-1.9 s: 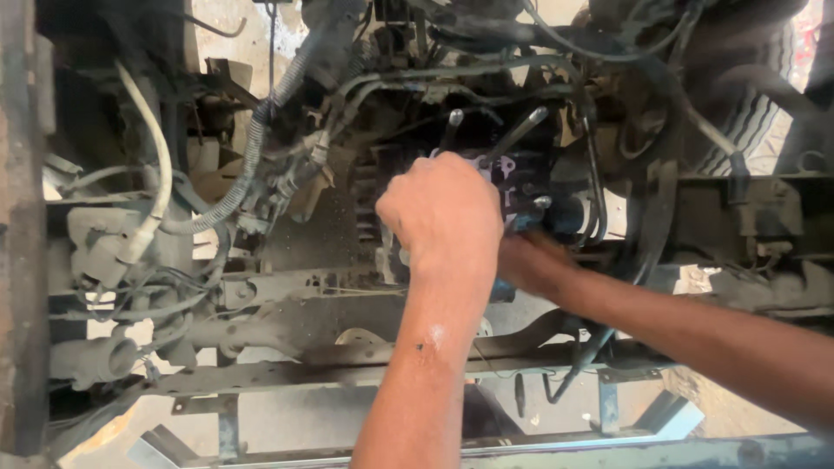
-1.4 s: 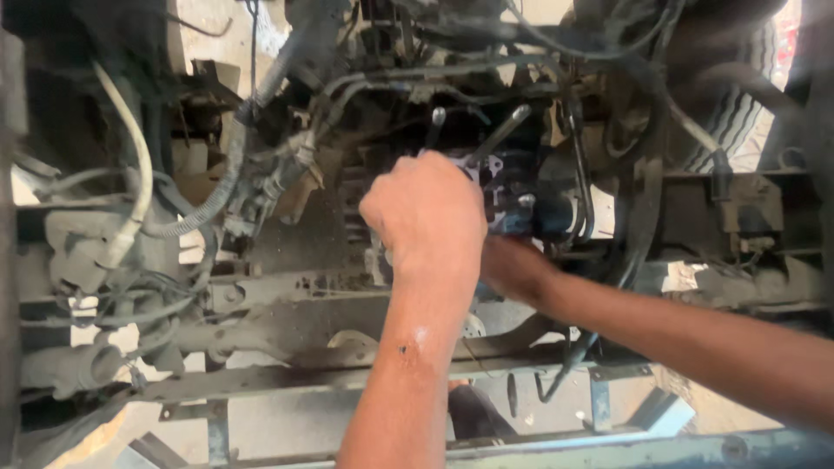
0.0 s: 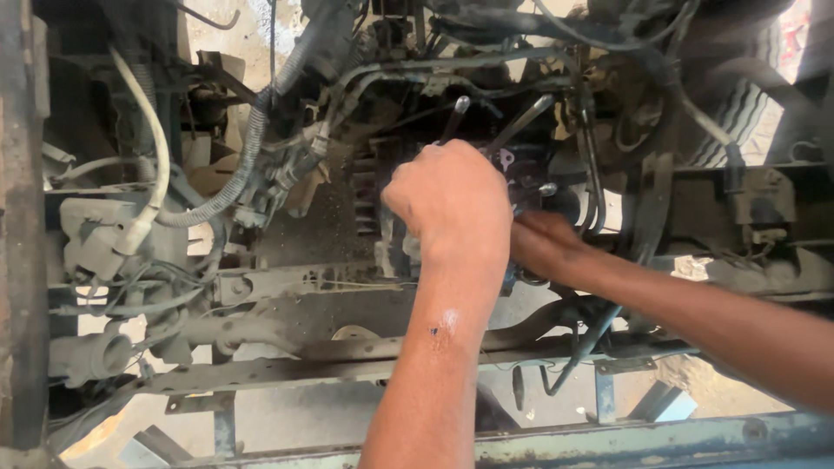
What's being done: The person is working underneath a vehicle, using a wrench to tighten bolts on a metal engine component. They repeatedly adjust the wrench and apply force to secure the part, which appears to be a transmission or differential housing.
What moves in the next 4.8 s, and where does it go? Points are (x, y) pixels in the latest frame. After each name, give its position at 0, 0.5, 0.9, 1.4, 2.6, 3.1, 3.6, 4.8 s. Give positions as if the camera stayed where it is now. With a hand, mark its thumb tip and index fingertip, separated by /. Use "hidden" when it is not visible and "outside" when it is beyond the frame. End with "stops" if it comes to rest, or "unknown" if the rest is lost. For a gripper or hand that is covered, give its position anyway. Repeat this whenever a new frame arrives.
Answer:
right hand: (499, 222)/(493, 232) (488, 215)/(494, 231) (506, 257)/(508, 251) (506, 254)/(499, 229) (490, 243)/(483, 229) (494, 251)/(486, 238) (503, 248)/(494, 232) (491, 249)/(483, 231)

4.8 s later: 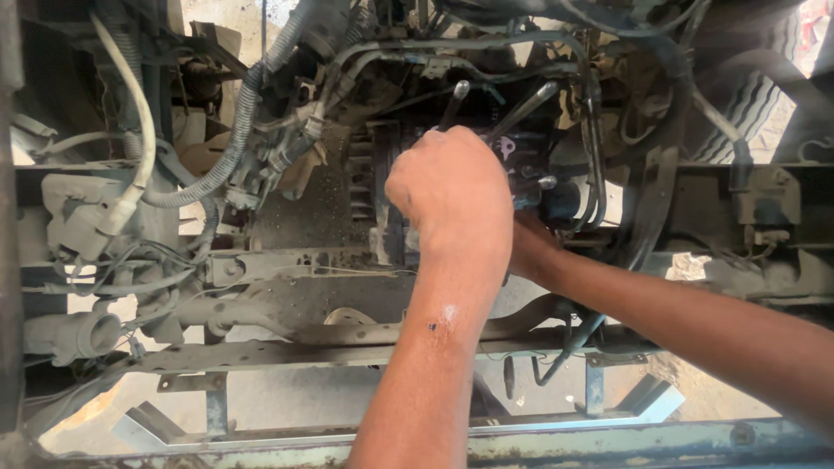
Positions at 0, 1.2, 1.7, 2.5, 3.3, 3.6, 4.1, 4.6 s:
left hand: (459, 156)/(461, 171) (460, 156)/(466, 172) (467, 155)/(469, 169) (458, 158)/(455, 169) (470, 165)/(461, 172) (476, 172)/(467, 180) (465, 159)/(465, 173) (459, 158)/(462, 175)
right hand: (484, 241)/(477, 223) (497, 241)/(494, 241) (492, 252)/(483, 237) (488, 242)/(484, 232) (506, 223)/(496, 207) (487, 240)/(486, 229) (476, 235)/(475, 210) (481, 237)/(479, 213)

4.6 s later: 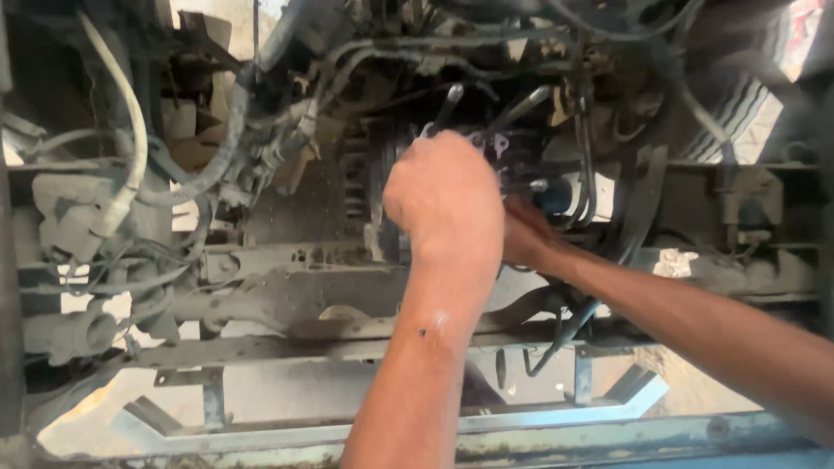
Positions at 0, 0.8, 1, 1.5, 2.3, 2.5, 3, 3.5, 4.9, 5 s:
left hand: (451, 164)/(455, 180) (460, 171)/(456, 183) (458, 166)/(453, 179) (451, 167)/(451, 181) (454, 156)/(454, 166) (448, 157)/(453, 168) (450, 162)/(447, 174) (455, 161)/(452, 167) (458, 161)/(455, 173) (463, 151)/(454, 167)
right hand: (474, 239)/(472, 215) (470, 239)/(462, 216) (476, 244)/(474, 227) (461, 251)/(459, 230) (475, 239)/(480, 221) (471, 236)/(475, 221) (479, 234)/(475, 223) (466, 241)/(464, 216) (496, 226)/(497, 222) (504, 233)/(501, 235)

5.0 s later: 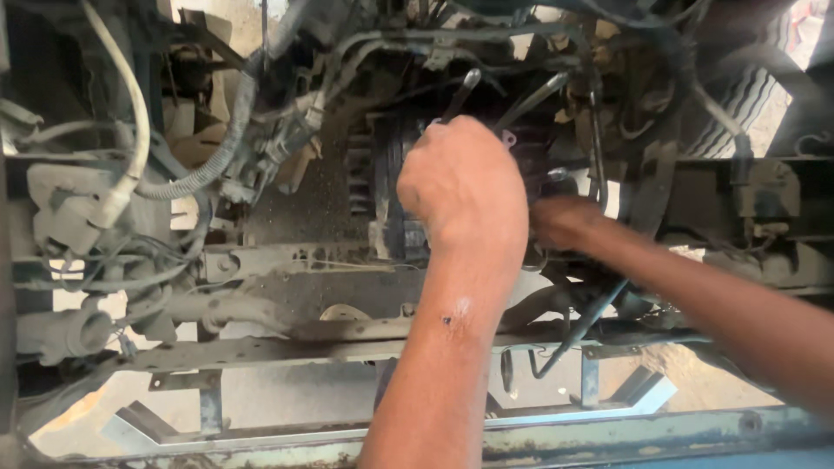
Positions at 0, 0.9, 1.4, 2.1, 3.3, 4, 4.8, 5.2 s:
small metal wrench: hidden (504, 232) (521, 269) (497, 216) (508, 218) stops
left hand: (480, 145)/(470, 162) (491, 224)/(472, 233) (464, 241)/(450, 242) (478, 241)/(475, 222) (497, 224)/(504, 212) (488, 236)/(494, 221) stops
right hand: (513, 234)/(508, 236) (503, 259)/(506, 275) (536, 270)/(558, 285) (516, 220)/(512, 203) (519, 220)/(517, 212) stops

